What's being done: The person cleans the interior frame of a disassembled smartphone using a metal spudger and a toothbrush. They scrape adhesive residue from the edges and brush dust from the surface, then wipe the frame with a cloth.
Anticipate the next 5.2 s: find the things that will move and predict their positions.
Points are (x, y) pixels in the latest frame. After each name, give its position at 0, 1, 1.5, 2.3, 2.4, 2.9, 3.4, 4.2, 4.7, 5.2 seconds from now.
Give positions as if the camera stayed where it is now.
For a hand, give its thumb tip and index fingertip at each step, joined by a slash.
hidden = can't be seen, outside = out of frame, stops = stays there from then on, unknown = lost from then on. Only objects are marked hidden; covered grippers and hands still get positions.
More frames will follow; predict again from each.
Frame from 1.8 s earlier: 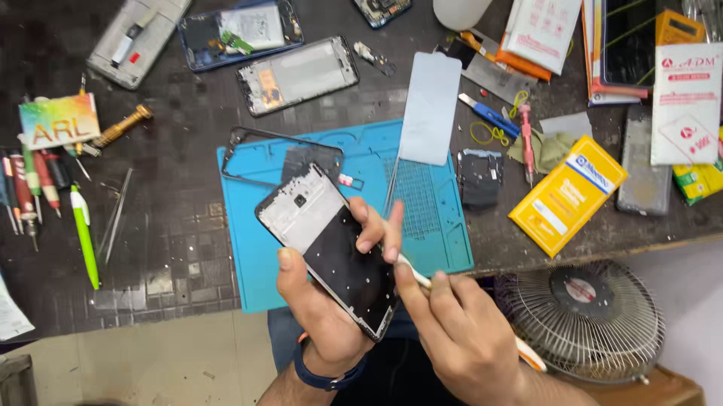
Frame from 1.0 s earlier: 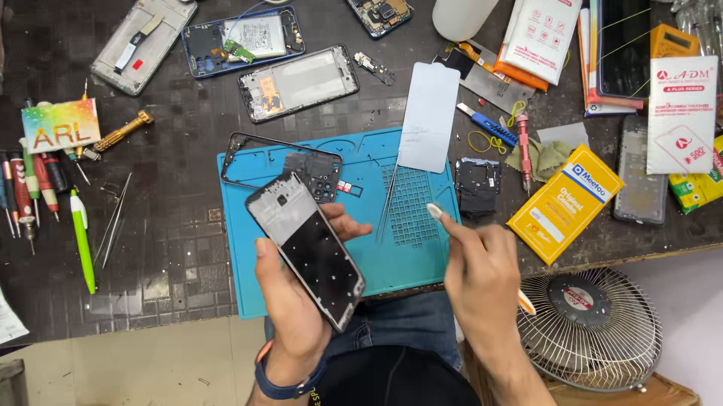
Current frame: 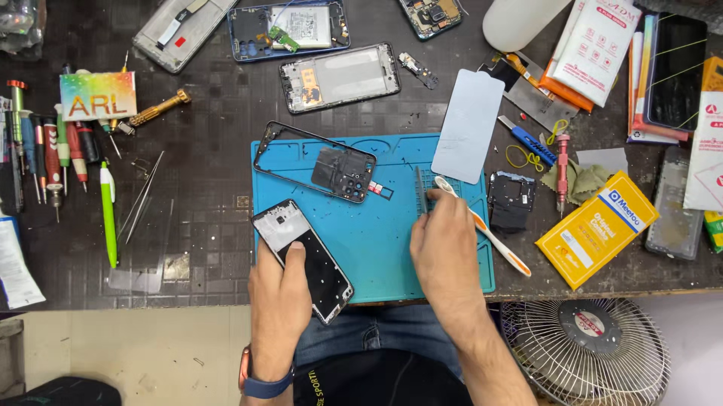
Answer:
black and silver smartphone inner frame: (305, 259) (305, 259) (305, 261) (306, 258) (306, 260) (307, 258) (306, 256) (290, 273) (303, 276) (316, 269)
white and orange toothbrush: (483, 228) (483, 228) (483, 228) (483, 228) (483, 228) (483, 228) (483, 228) (483, 228) (489, 216) (496, 211)
flat metal spudger: (423, 203) (357, 316) (364, 324) (374, 337) (374, 336) (376, 339) (384, 298) (451, 248) (424, 192) (424, 192)
left hand: (295, 243)/(287, 223) (291, 240)/(288, 229) (292, 240)/(288, 231) (293, 242)/(289, 231) (292, 243)/(288, 232) (293, 243)/(290, 232) (297, 247)/(294, 228) (275, 266)/(293, 240) (278, 261)/(326, 232) (245, 233)/(338, 198)
right hand: (426, 213)/(436, 193) (358, 311)/(364, 312) (362, 315)/(368, 315) (362, 324)/(372, 328) (362, 321)/(372, 324) (363, 321)/(371, 322) (377, 303)/(387, 304) (433, 252)/(437, 229) (442, 201)/(462, 177) (480, 194)/(491, 188)

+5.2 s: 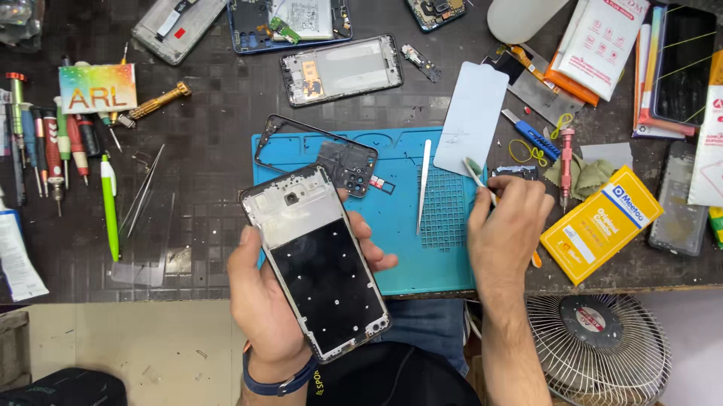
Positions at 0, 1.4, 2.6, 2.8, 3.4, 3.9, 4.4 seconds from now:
black and silver smartphone inner frame: (316, 263) (341, 285) (384, 322) (384, 323) (370, 298) (339, 283) (316, 285)
white and orange toothbrush: (500, 208) (443, 294) (460, 333) (504, 262) (481, 344) (490, 357) (484, 361)
left hand: (245, 226)/(339, 193) (286, 245)/(365, 220) (352, 261)/(417, 255) (358, 269)/(419, 268) (321, 256)/(397, 235) (277, 259)/(356, 216) (241, 292)/(326, 215)
right hand: (484, 190)/(495, 183) (428, 298)/(411, 284) (432, 358)/(436, 334) (486, 271)/(473, 255) (461, 344)/(453, 339) (477, 349)/(475, 337) (464, 350)/(470, 344)

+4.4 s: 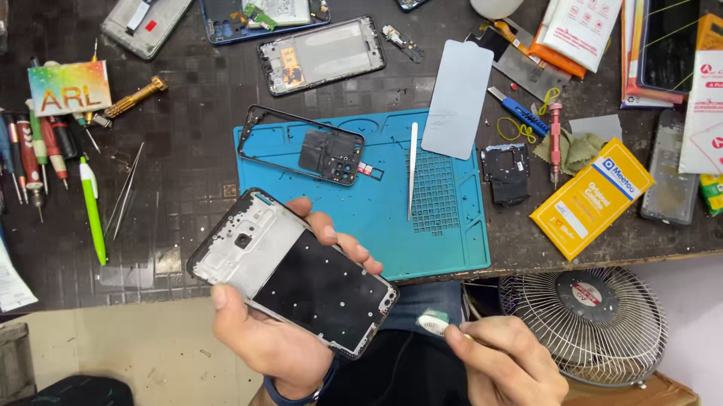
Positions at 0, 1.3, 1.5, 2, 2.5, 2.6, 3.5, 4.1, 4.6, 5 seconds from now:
black and silver smartphone inner frame: (294, 273) (305, 298) (303, 305) (300, 299) (283, 296) (269, 294) (254, 273) (329, 265) (330, 257) (330, 257)
white and orange toothbrush: (474, 342) (457, 319) (461, 324) (457, 323) (467, 344) (502, 344) (474, 159) (479, 162) stops
flat metal spudger: (412, 170) (412, 170) (412, 170) (412, 170) (412, 170) (412, 170) (412, 170) (401, 174) (437, 246) (428, 252)
left hand: (214, 282)/(302, 203) (241, 351)/(317, 228) (234, 359)/(316, 229) (239, 360)/(313, 232) (195, 330)/(291, 228) (179, 326)/(272, 228) (235, 286)/(225, 225) (373, 279)/(320, 239) (362, 263)/(321, 233) (362, 263)/(324, 234)
right hand: (452, 331)/(455, 324) (429, 316)/(416, 297) (431, 312)/(422, 297) (430, 310)/(419, 292) (451, 335)/(447, 322) (481, 323)/(483, 314) (454, 162)/(478, 124) (414, 202)/(417, 174) (408, 240)/(414, 233) (404, 242)/(410, 237)

